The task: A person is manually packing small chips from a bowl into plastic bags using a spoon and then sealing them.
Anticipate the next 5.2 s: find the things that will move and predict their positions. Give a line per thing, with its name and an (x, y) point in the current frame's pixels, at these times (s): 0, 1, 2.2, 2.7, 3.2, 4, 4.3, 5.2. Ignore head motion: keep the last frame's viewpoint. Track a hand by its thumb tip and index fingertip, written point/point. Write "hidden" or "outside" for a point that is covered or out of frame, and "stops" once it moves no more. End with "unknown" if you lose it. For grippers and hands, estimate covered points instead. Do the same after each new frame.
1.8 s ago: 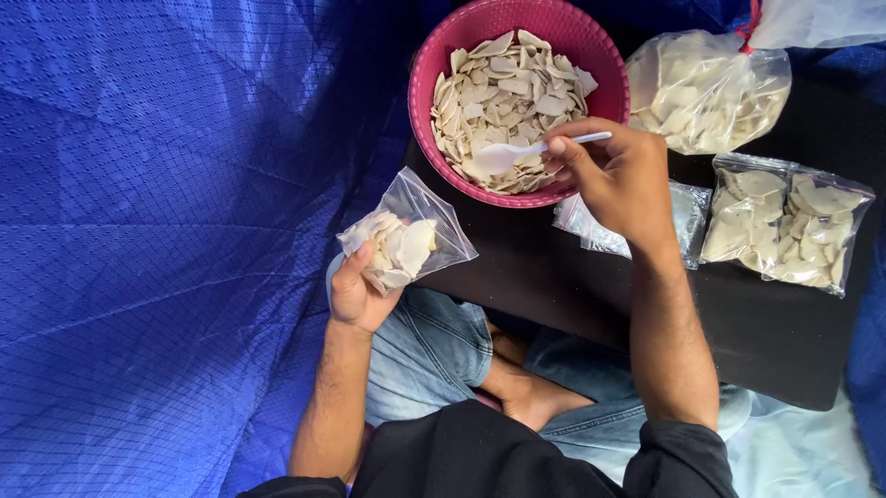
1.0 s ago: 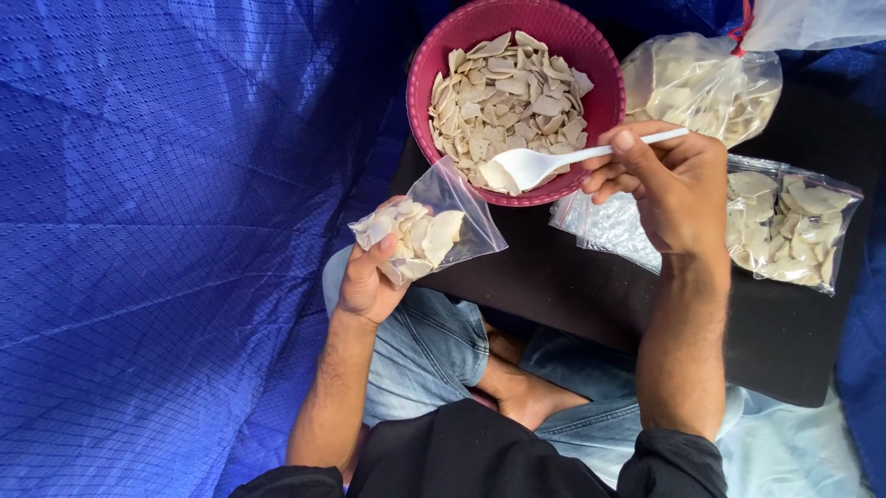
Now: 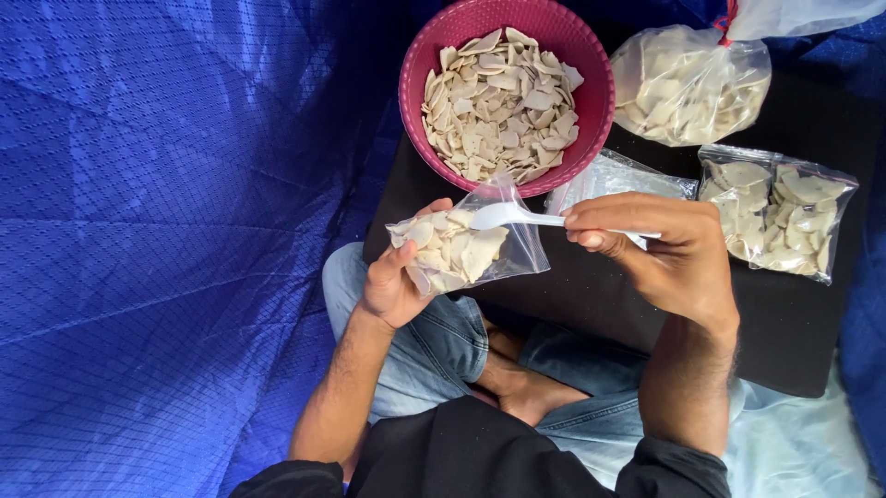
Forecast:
white plastic spoon: (554, 220) (524, 133) (578, 205) (554, 215) (565, 110) (531, 82) (544, 125) (563, 91)
small clear zip bag of chips: (464, 243) (401, 232) (463, 233) (460, 237) (404, 228) (401, 222) (409, 220) (415, 168)
left hand: (414, 249)/(447, 205) (362, 237)/(374, 202) (416, 235)/(445, 193) (412, 242)/(442, 199) (362, 240)/(395, 203) (360, 235)/(392, 200) (372, 232)/(388, 199) (380, 179)/(388, 146)
right hand: (578, 244)/(575, 227) (548, 117)/(542, 120) (615, 221)/(618, 202) (575, 231)/(572, 213) (578, 105)/(581, 99) (541, 88)/(541, 73) (564, 118)/(558, 110) (577, 91)/(568, 85)

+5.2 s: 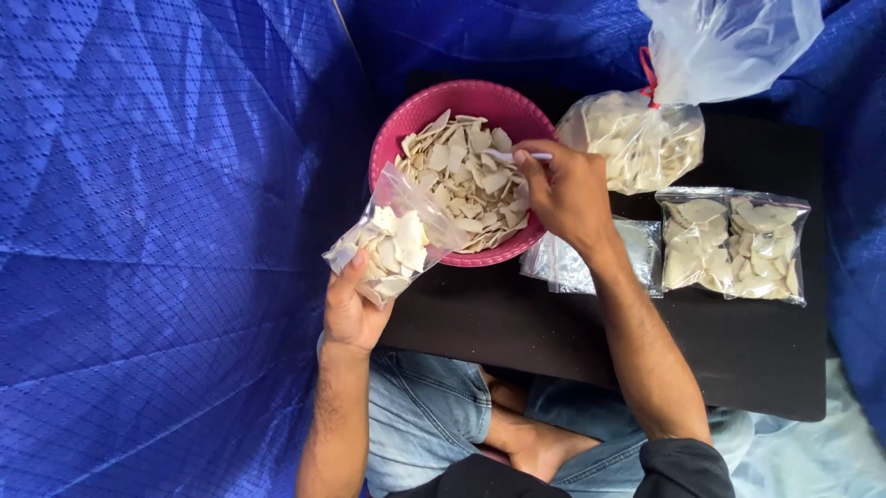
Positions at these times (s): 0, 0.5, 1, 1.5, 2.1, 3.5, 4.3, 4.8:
white plastic spoon: (512, 158) (540, 143) (511, 177) (558, 199) (479, 199) (484, 203) (578, 283) (555, 282)
small clear zip bag of chips: (395, 241) (397, 243) (397, 247) (385, 251) (387, 268) (392, 282) (452, 297) (453, 306)
left hand: (363, 257)/(367, 225) (364, 255)/(370, 226) (364, 259)/(371, 229) (346, 264)/(362, 233) (355, 284)/(366, 254) (361, 294)/(364, 262) (398, 309)/(437, 262) (394, 316)/(443, 284)
right hand: (524, 156)/(515, 153) (549, 138)/(543, 137) (516, 175)/(509, 171) (565, 181)/(562, 189) (486, 200)/(479, 199) (520, 189)/(507, 192) (612, 289)/(609, 278) (588, 296)/(582, 281)

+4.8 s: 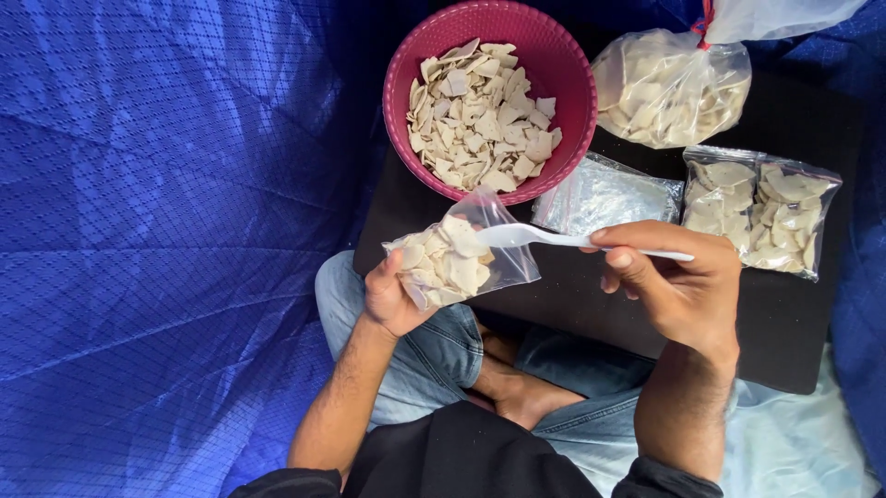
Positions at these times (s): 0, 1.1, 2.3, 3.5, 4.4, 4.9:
white plastic spoon: (576, 241) (535, 118) (466, 116) (598, 223) (627, 297) (539, 174)
small clear zip bag of chips: (458, 255) (396, 228) (393, 217) (452, 239) (494, 278) (415, 259)
left hand: (396, 258)/(450, 231) (351, 237)/(378, 207) (347, 224)/(372, 194) (413, 243)/(439, 210) (456, 275)/(486, 233) (367, 258)/(394, 230)
right hand: (610, 259)/(606, 242) (562, 107)/(554, 109) (478, 126)/(471, 114) (640, 225)/(626, 214) (662, 312)/(650, 299) (556, 165)/(549, 167)

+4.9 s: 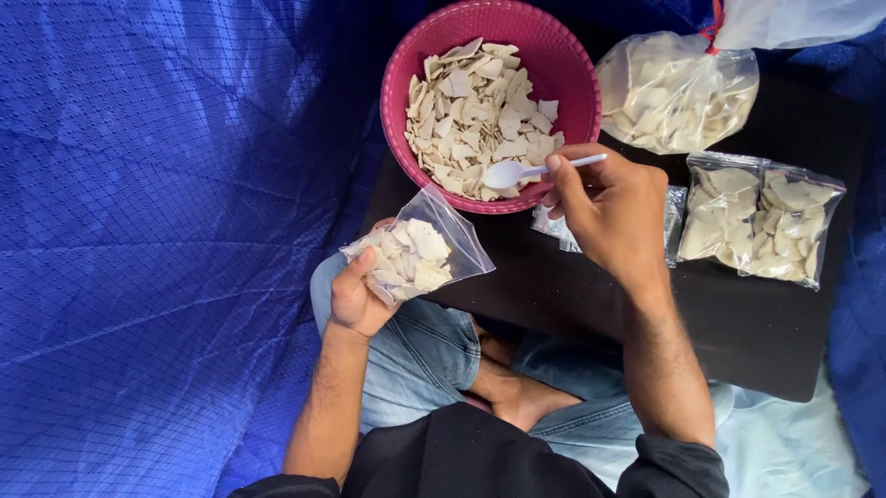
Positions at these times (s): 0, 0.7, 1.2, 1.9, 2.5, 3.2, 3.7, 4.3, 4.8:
white plastic spoon: (541, 169) (559, 178) (577, 172) (547, 176) (594, 207) (638, 273) (566, 172) (553, 167) (593, 186)
small clear zip bag of chips: (414, 252) (414, 246) (418, 232) (405, 231) (437, 234) (487, 258) (405, 249) (409, 242) (430, 241)
left hand: (366, 250)/(393, 222) (365, 244)/(391, 217) (369, 228)/(394, 205) (353, 230)/(379, 204) (391, 233)/(418, 201) (436, 251)/(472, 219) (355, 256)/(389, 223) (360, 253)/(388, 218) (388, 249)/(412, 212)
right hand: (559, 160)/(551, 162) (593, 166)/(580, 164) (604, 161)/(595, 161) (575, 165)/(563, 164) (634, 210)/(623, 198) (667, 287)/(661, 274) (584, 168)/(577, 164) (582, 157)/(570, 152) (636, 183)/(623, 178)

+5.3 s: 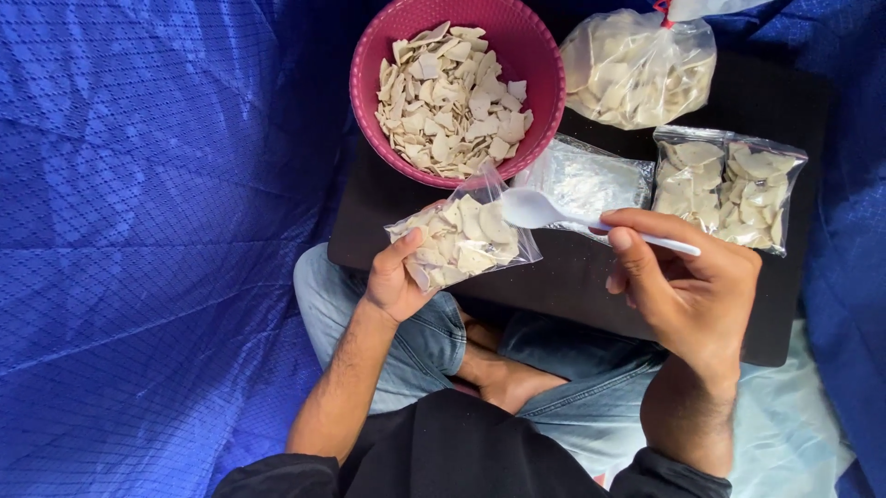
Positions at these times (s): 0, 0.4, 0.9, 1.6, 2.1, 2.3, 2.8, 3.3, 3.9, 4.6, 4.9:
white plastic spoon: (595, 225) (612, 239) (590, 234) (605, 243) (560, 233) (542, 240) (531, 143) (513, 142) (509, 150) (501, 146) (501, 151)
small clear zip bag of chips: (462, 237) (479, 246) (466, 247) (448, 243) (453, 249) (448, 246) (398, 251) (382, 230) (379, 227) stops
left hand: (418, 237)/(447, 207) (434, 246)/(464, 214) (420, 245)/(452, 214) (398, 246)/(431, 210) (405, 252)/(438, 215) (400, 251)/(434, 213) (354, 265)/(376, 225) (340, 243)/(357, 205) (337, 238)/(351, 201) (334, 236)/(347, 197) (331, 236)/(344, 198)
right hand: (617, 236)/(618, 223) (645, 257)/(644, 247) (625, 256)/(625, 242) (633, 254)/(637, 243) (585, 245)/(583, 232) (563, 252)/(565, 240) (557, 136)/(547, 132) (544, 134)/(532, 132) (545, 143)/(534, 143) (528, 145)/(517, 142) (530, 142)/(520, 144)

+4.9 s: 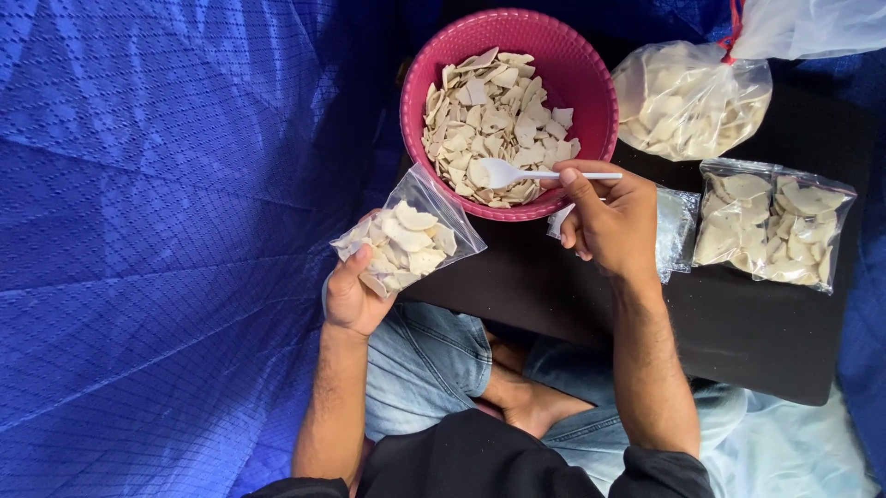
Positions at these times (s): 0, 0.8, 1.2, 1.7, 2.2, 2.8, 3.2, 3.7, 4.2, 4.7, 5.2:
white plastic spoon: (543, 174) (658, 265) (676, 290) (628, 183) (539, 140) (543, 147) (556, 159) (549, 152) (559, 148) (564, 196) (543, 173)
small clear zip bag of chips: (407, 238) (508, 262) (541, 277) (448, 260) (424, 214) (439, 227) (432, 207) (428, 206) (434, 207) stops
left hand: (365, 250)/(377, 212) (467, 265)/(488, 231) (500, 283)/(522, 245) (393, 253)/(434, 230) (374, 228)/(400, 199) (396, 224)/(411, 189) (392, 222)/(412, 188) (389, 217)/(412, 188) (399, 220)/(408, 191) (406, 228)/(419, 196) (395, 226)/(405, 192)
right hand: (574, 167)/(563, 169) (683, 286)/(686, 270) (702, 314)/(702, 297) (658, 181)/(646, 176) (550, 139)/(543, 134) (561, 146)/(551, 148) (564, 149)/(555, 149) (581, 140)/(568, 139) (599, 135)/(586, 136) (594, 209)/(594, 193) (557, 184)/(561, 167)

